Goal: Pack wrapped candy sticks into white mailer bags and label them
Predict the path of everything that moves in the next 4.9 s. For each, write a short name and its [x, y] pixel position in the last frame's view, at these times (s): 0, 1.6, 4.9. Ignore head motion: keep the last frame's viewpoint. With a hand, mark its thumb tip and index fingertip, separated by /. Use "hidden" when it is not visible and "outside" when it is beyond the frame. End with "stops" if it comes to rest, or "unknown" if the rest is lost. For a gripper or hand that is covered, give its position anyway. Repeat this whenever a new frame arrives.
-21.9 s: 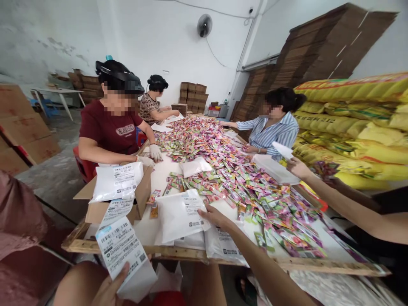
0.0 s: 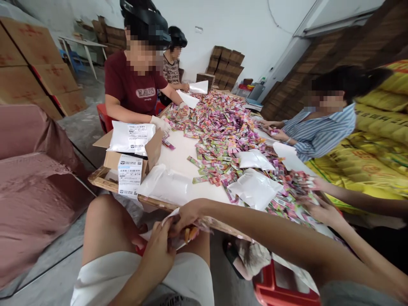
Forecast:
white mailer bag: [168, 234] hidden [221, 207]
handful of wrapped candy sticks: hidden [219, 165] [256, 156]
right hand: [172, 246]/[176, 240] [218, 168]/[217, 166] [252, 144]/[251, 152]

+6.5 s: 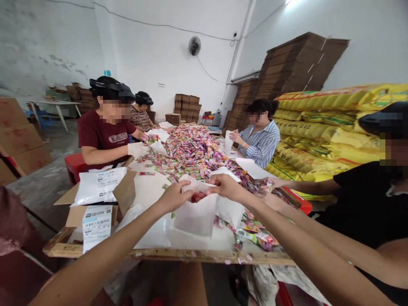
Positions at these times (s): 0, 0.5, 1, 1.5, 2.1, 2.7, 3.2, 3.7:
white mailer bag: [195, 212] [199, 198] [206, 248] [200, 262] [197, 270] [199, 258] [192, 246] [174, 228]
left hand: [194, 193]/[192, 186] [192, 166]/[193, 162] [187, 251]/[191, 279] [184, 274]/[182, 288] [171, 270]/[174, 273] [177, 267]/[173, 288] [148, 245]/[147, 250] [92, 239]/[89, 242]
right hand: [201, 196]/[214, 193] [211, 169]/[211, 178] [190, 269]/[179, 290] [187, 297]/[184, 300] outside [221, 275]/[219, 288] [203, 270]/[202, 269] [141, 258]/[142, 259]

